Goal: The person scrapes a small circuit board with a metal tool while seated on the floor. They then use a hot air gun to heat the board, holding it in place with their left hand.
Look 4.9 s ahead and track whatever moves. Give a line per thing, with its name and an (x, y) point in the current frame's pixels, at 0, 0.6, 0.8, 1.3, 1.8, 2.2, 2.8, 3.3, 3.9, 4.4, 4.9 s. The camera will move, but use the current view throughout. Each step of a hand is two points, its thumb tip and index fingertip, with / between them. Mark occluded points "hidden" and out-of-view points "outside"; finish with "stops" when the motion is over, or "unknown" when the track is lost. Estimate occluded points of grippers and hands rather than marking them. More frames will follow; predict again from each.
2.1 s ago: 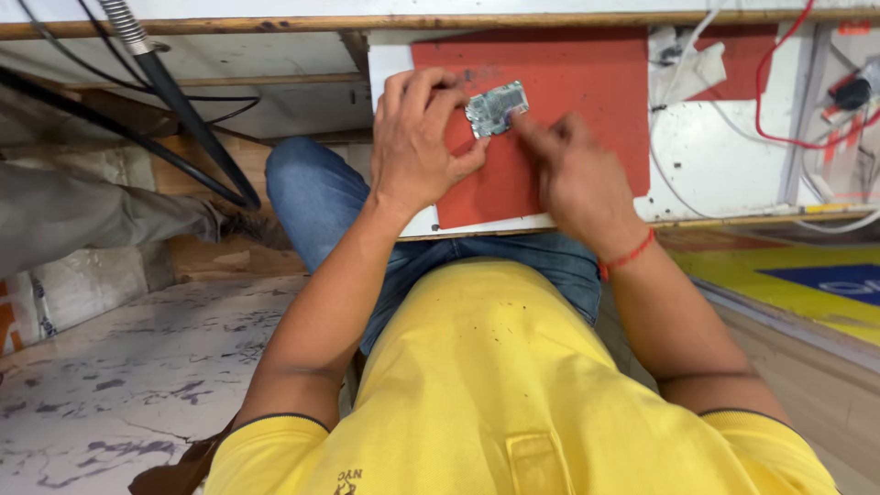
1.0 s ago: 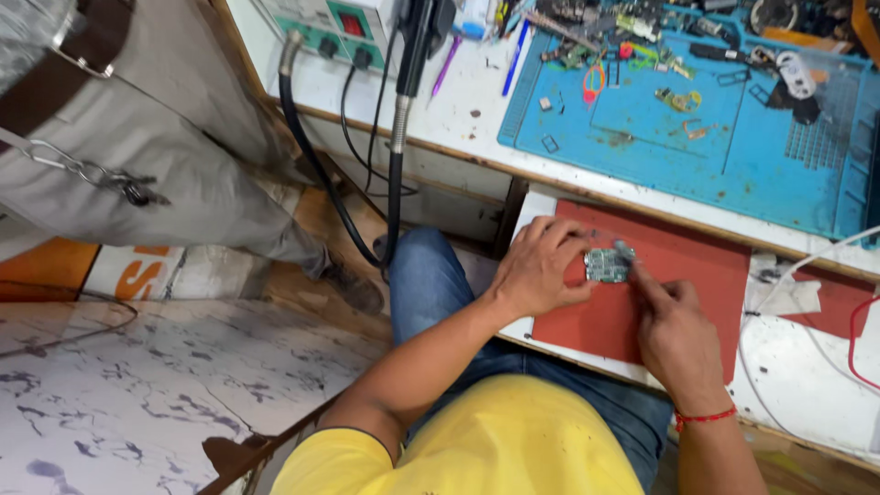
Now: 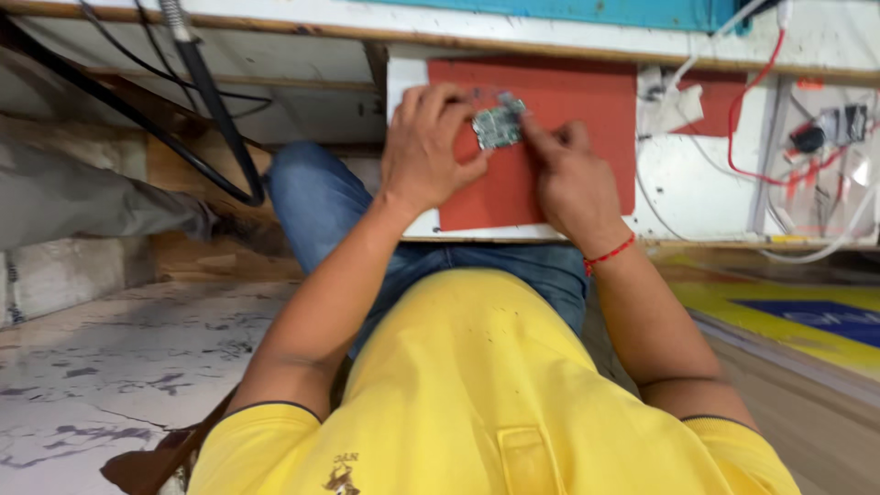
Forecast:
small green circuit board: (498, 127) (497, 119) (494, 117) (493, 115) (495, 114) (488, 112) (492, 118) (482, 115) (482, 122) (490, 119) (494, 115)
small cleaning brush: (514, 109) (478, 138) (486, 125) (487, 137) (487, 132) (510, 87) (488, 139) (476, 134) (501, 117) (504, 112) (503, 120)
left hand: (483, 162)/(471, 118) (475, 150)/(463, 102) (475, 148)/(462, 99) (474, 147)/(461, 97) (473, 146)/(461, 101) (475, 146)/(462, 106) (473, 150)/(460, 107) (466, 152)/(463, 95) (468, 156)/(457, 108) (474, 150)/(466, 103) (476, 148)/(466, 102)
right hand: (547, 167)/(519, 125) (528, 168)/(498, 129) (528, 162)/(497, 121) (535, 172)/(499, 129) (532, 163)/(503, 122) (542, 154)/(515, 115) (526, 169)/(501, 132) (518, 181)/(483, 136) (530, 162)/(504, 119) (531, 164)/(509, 123) (525, 164)/(504, 128)

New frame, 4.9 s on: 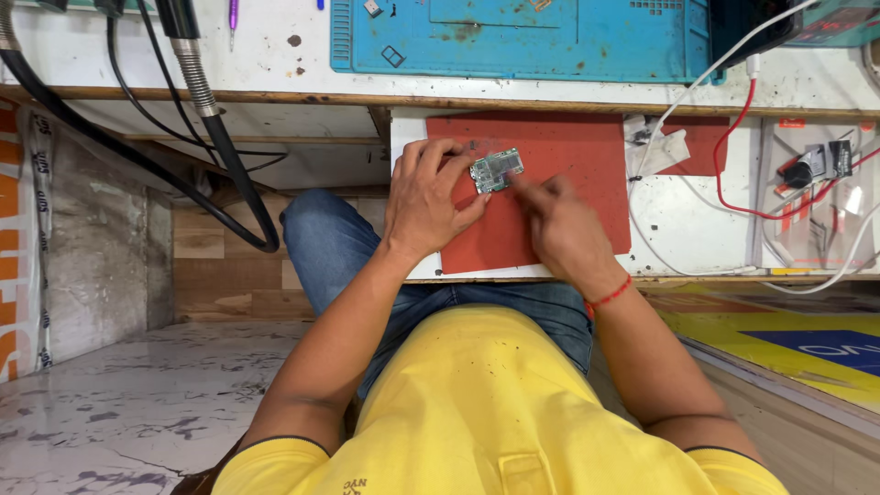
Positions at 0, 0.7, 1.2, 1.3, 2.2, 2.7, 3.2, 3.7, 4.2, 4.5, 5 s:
small cleaning brush: (506, 175) (490, 180) (495, 179) (503, 160) (505, 175) (502, 183) (492, 181) (497, 179) (503, 164) (500, 173) (504, 155)

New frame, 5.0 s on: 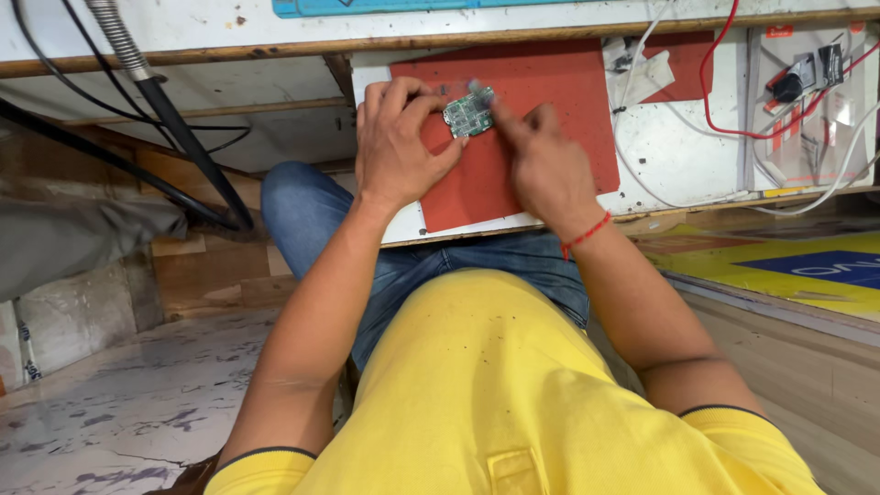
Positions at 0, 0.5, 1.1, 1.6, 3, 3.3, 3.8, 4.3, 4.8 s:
small cleaning brush: (483, 96) (492, 88) (464, 113) (472, 115) (490, 115) (471, 132) (478, 133) (473, 124) (465, 123)
left hand: (458, 145)/(442, 113) (458, 139)/(445, 99) (458, 140)/(441, 93) (456, 138)/(440, 97) (459, 154)/(446, 110) (461, 148)/(449, 104) (461, 154)/(446, 110) (457, 149)/(444, 106) (456, 147)/(440, 106)

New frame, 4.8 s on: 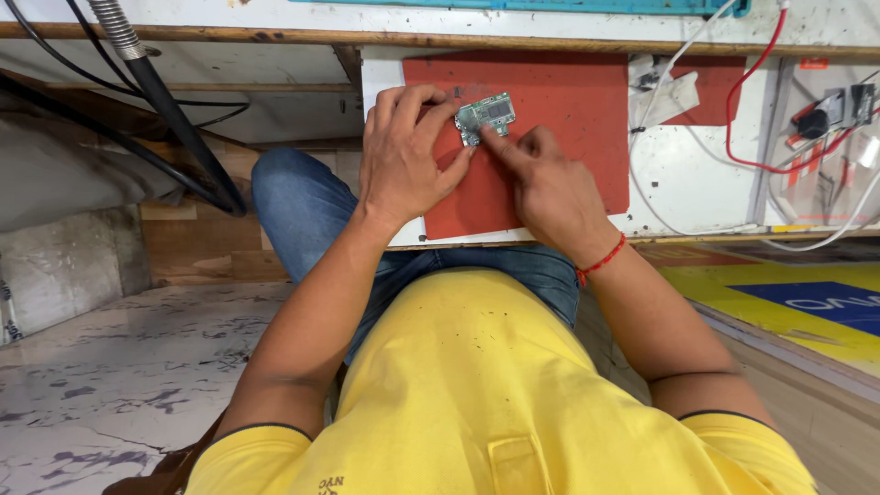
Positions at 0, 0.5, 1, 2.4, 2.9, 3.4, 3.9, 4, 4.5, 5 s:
small green circuit board: (484, 118) (484, 106) (504, 120) (490, 121) (489, 122) (482, 128) (482, 123) (488, 120) stops
small cleaning brush: (476, 125) (480, 113) (478, 110) (495, 116) (507, 96) (501, 104) (493, 135) (503, 118) (505, 105) (489, 123)
left hand: (464, 152)/(451, 106) (467, 147)/(453, 94) (473, 161)/(461, 101) (482, 152)/(460, 113) (481, 151)/(459, 120) (475, 154)/(459, 121) (474, 154)/(457, 114) stops
right hand: (525, 167)/(487, 123) (523, 168)/(482, 116) (520, 179)/(495, 132) (529, 167)/(506, 121) (542, 154)/(521, 112) (535, 163)/(514, 114) (531, 180)/(502, 139) (535, 173)/(511, 130) (540, 158)/(513, 113) (532, 171)/(497, 125)

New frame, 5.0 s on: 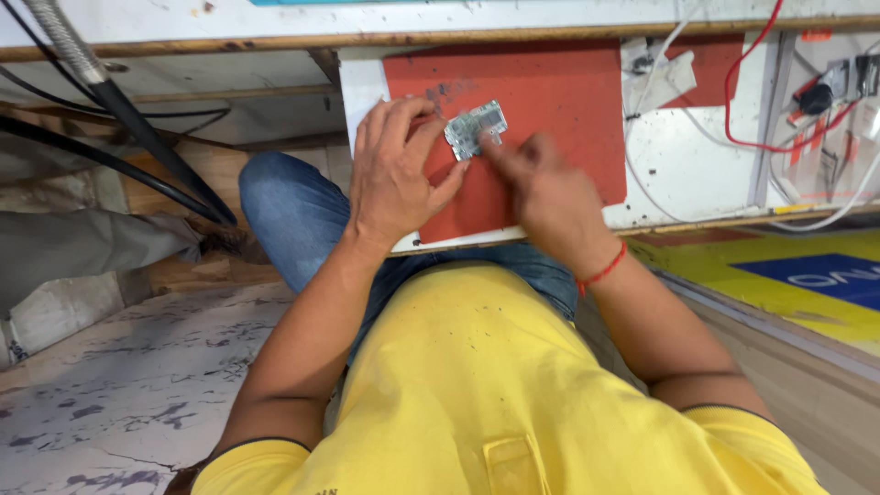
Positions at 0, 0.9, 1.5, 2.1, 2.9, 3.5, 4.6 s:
small cleaning brush: (478, 135) (488, 128) (482, 115) (470, 145) (495, 121) (493, 112) (483, 145)
right hand: (527, 182)/(486, 137) (530, 172)/(498, 126) (526, 169)/(494, 124) (523, 183)/(481, 150) (541, 166)/(501, 128) (538, 176)/(504, 130) (535, 182)/(494, 146)

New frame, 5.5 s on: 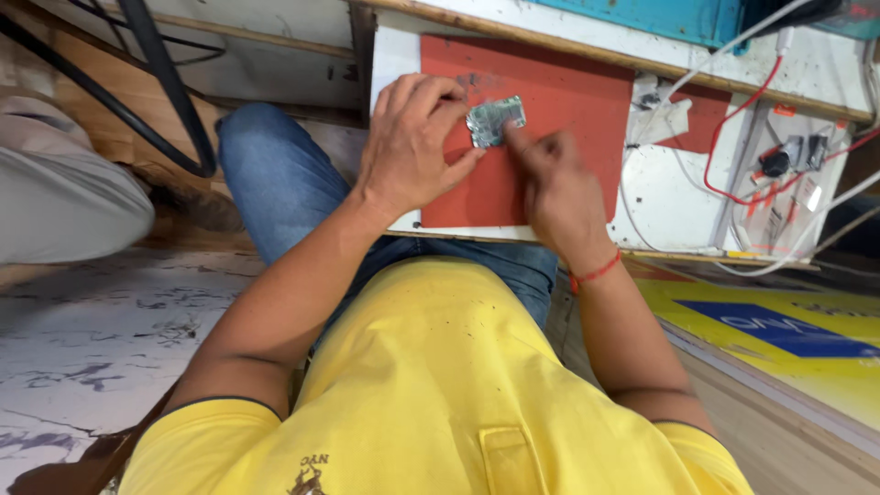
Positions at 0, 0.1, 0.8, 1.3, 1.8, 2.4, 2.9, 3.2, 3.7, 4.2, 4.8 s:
small cleaning brush: (503, 122) (496, 137) (489, 136) (498, 140) (491, 134) (528, 103) (497, 133) (529, 87) (521, 93) (515, 103) (511, 136)
right hand: (541, 176)/(509, 126) (537, 176)/(501, 134) (526, 178)/(496, 138) (534, 182)/(506, 139) (521, 174)/(495, 131) (552, 160)/(536, 112) (529, 177)/(509, 138) (554, 151)/(541, 98) (554, 166)/(534, 111) (546, 175)/(528, 115) (541, 189)/(520, 129)

